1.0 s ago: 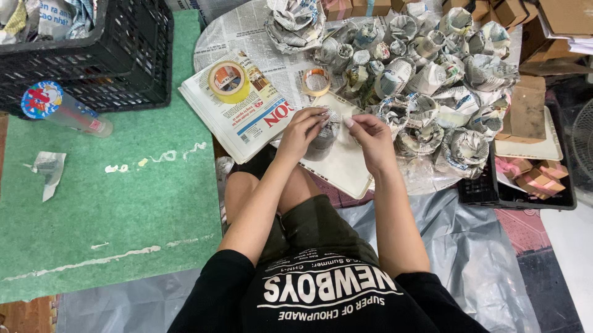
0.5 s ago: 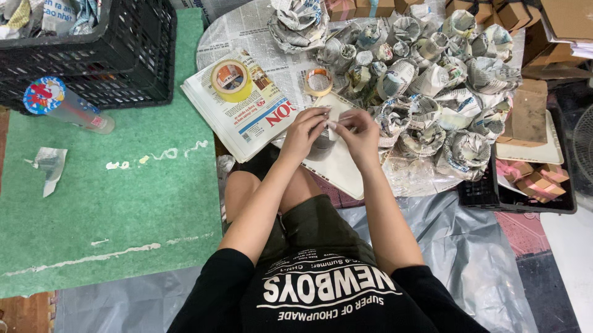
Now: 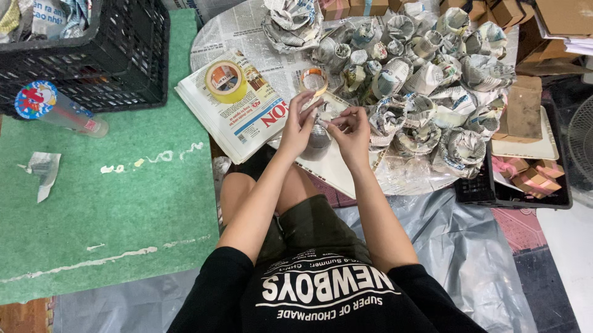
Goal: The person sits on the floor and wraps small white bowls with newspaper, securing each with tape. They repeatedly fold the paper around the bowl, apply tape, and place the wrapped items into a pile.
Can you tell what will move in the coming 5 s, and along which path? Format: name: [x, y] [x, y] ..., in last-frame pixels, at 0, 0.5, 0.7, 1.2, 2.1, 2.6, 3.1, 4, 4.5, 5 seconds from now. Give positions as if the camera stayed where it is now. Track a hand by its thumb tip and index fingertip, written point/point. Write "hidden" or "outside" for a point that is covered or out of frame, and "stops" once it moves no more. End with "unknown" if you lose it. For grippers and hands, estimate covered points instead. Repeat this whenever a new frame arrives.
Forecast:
left hand: [314, 114]/[310, 92] [322, 119]/[318, 113] [323, 115]/[319, 110] [320, 109]/[312, 107] [314, 99]/[312, 97] [316, 101]/[313, 96] [318, 101]/[305, 92] [330, 143]/[324, 107] [329, 145]/[318, 107] [331, 141]/[297, 108]
right hand: [326, 124]/[343, 116] [326, 124]/[342, 117] [325, 126]/[343, 118] [323, 127]/[338, 106] [324, 129]/[325, 115] [325, 133]/[328, 118] [323, 138]/[324, 121] [323, 152]/[337, 128] [317, 137]/[326, 100] [313, 135]/[312, 116]

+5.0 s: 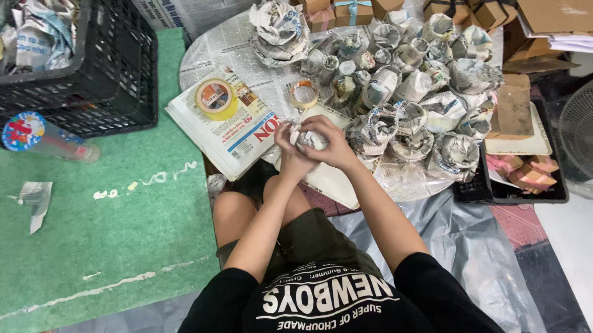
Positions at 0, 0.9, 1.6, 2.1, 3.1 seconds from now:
newspaper-wrapped cylindrical item: [309, 142] [321, 141] [327, 129] outside [367, 12]
left hand: [323, 152]/[287, 122] [327, 164]/[313, 130] [325, 157]/[317, 112] [329, 90]/[327, 71] [343, 76]/[337, 63]
right hand: [305, 148]/[303, 130] [313, 142]/[320, 122] [328, 134]/[326, 100] outside [360, 12]/outside

